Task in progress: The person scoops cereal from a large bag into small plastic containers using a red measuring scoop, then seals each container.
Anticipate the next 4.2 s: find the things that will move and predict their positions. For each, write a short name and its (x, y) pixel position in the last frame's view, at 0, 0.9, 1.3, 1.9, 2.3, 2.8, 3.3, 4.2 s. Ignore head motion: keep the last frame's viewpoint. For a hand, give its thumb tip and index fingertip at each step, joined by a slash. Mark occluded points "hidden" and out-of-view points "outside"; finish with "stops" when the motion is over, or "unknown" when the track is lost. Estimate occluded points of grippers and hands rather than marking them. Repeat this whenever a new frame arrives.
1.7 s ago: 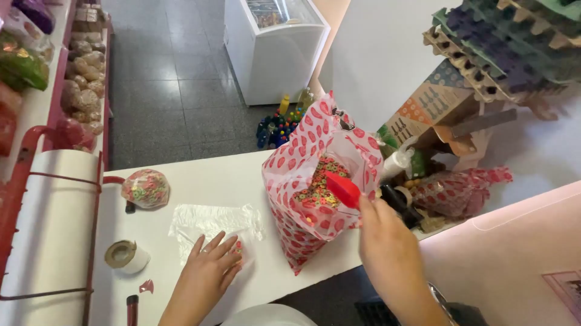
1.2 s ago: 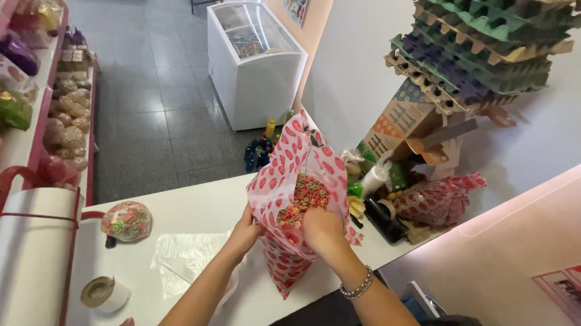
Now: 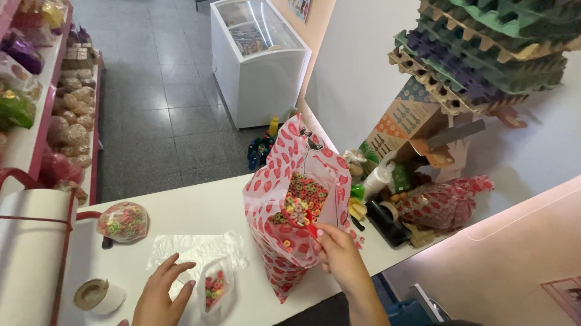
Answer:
red plastic scoop: (302, 218) (257, 284) (221, 289) (334, 221) (286, 214) (286, 216) (310, 221) (291, 274)
small clear plastic cereal bag: (215, 289) (210, 289) (205, 292) (204, 293) (216, 294) (216, 294) (216, 294) (212, 290)
left hand: (190, 283)/(194, 266) (206, 291)/(209, 274) (201, 298)/(205, 274) (207, 281)/(212, 263) (258, 227)/(243, 183) (251, 236)/(244, 198) (214, 268)/(223, 239) (204, 289)/(211, 278)
right hand: (321, 233)/(315, 223) (284, 292)/(270, 293) (245, 294)/(241, 300) (359, 263)/(354, 227) (294, 221)/(293, 221) (290, 215)/(283, 207) (329, 241)/(318, 237) (322, 293)/(306, 285)

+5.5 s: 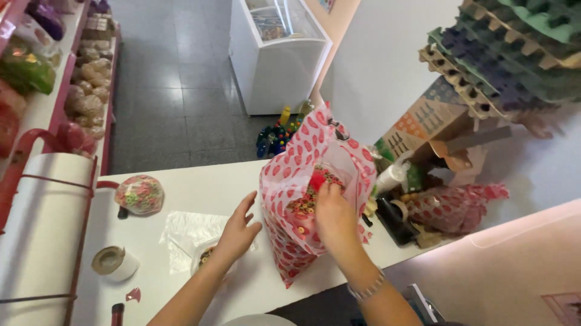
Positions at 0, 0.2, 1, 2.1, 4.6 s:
red plastic scoop: (318, 181) (309, 180) (303, 204) (282, 271) (239, 236)
small clear plastic cereal bag: (207, 258) (207, 258) (207, 258) (214, 268) (196, 277)
left hand: (260, 226)/(255, 193) (278, 208)/(267, 168) (238, 230)/(243, 202) (193, 269)/(208, 248) (228, 313)/(232, 320)
right hand: (327, 198)/(327, 183) (310, 196)/(309, 193) (313, 214)/(310, 203) (307, 292)/(298, 293) (238, 254)/(243, 256)

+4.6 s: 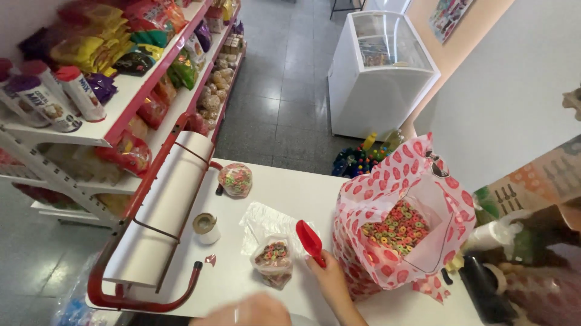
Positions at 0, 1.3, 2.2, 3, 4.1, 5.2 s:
red plastic scoop: (310, 241) (424, 226) (379, 225) (401, 270) (289, 254) hidden
small clear plastic cereal bag: (273, 261) (287, 259) (284, 258) (284, 258) (276, 267) (292, 256)
left hand: (293, 304)/(294, 313) (294, 264)/(294, 251) (355, 249)/(339, 211) (268, 251)/(274, 237) (268, 274)/(274, 244) (356, 207)/(360, 186)
right hand: (306, 257)/(309, 261) (431, 277)/(444, 239) (384, 231)/(377, 220) (427, 302)/(420, 276) (313, 280)/(292, 253) (368, 227)/(359, 213)

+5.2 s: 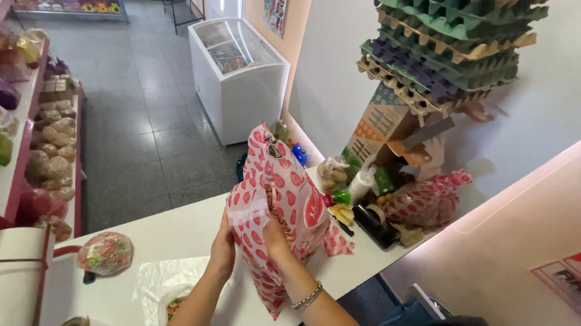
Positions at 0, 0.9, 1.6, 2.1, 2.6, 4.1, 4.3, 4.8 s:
red plastic scoop: hidden (268, 235) (248, 286) (155, 312) (162, 302) hidden (259, 218) (268, 234)
small clear plastic cereal bag: (176, 306) (176, 306) (176, 306) (168, 320) (173, 315) (172, 307) stops
left hand: (233, 218)/(233, 196) (216, 275)/(231, 254) (181, 307)/(188, 296) outside/(177, 289) (175, 325)/(180, 290) (242, 246)/(233, 204) (235, 251)/(222, 213) (213, 283)/(208, 241)
right hand: (267, 226)/(255, 217) (299, 250)/(298, 230) (308, 304)/(301, 280) (225, 312)/(215, 295) (236, 310)/(211, 295) (260, 222)/(251, 219) (264, 222)/(264, 207) (295, 248)/(298, 231)

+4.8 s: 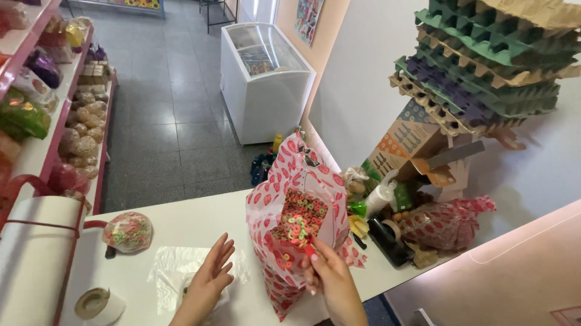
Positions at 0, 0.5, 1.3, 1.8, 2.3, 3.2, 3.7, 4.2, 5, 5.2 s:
red plastic scoop: (299, 235) (290, 277) outside (208, 304) (184, 317) outside stops
small clear plastic cereal bag: (193, 292) (193, 292) (185, 319) (187, 312) (193, 310) outside outside outside outside outside
left hand: (228, 279)/(226, 237) (185, 296)/(204, 275) (185, 312)/(195, 275) (180, 299)/(198, 290) (186, 286)/(190, 288) outside outside (199, 323)/outside outside/(195, 325) (190, 325)/(193, 322)
right hand: (312, 255)/(315, 238) (338, 311)/(329, 284) (226, 306)/(216, 285) (275, 316)/(265, 284) (217, 321)/(211, 293) (222, 315)/(223, 308) outside (196, 316)/(194, 315) outside/(191, 301) outside/(187, 306)

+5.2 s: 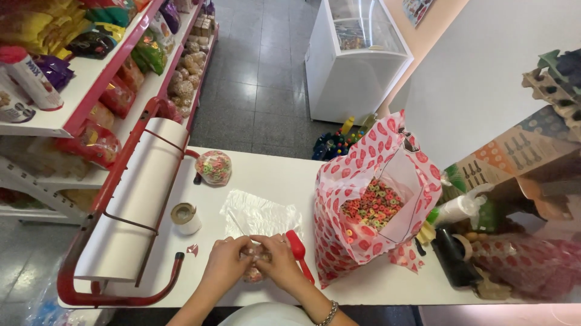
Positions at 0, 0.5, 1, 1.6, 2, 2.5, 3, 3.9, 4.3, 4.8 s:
red plastic scoop: (297, 247) (297, 247) (297, 247) (297, 247) (297, 247) (297, 247) (297, 247) (297, 247) (290, 221) (306, 235)
small clear plastic cereal bag: (253, 265) (251, 261) (259, 256) (255, 264) (260, 271) (259, 261) (257, 267) (254, 269) (255, 258) (251, 164)
left hand: (250, 256)/(252, 255) (255, 249)/(250, 248) (251, 253)/(249, 257) (260, 246)/(255, 250) (258, 255)/(256, 253) (257, 255)/(258, 253) (254, 260)/(260, 246) (251, 260)/(252, 259) (270, 275)/(252, 239) (260, 171)/(252, 150)
right hand: (258, 263)/(250, 239) (256, 254)/(252, 241) (273, 247)/(273, 246) (265, 255)/(260, 250) (268, 253)/(262, 245) (267, 245)/(263, 245) (258, 251)/(257, 248) (259, 263)/(267, 266) (283, 263)/(282, 271) (303, 273)/(302, 281)

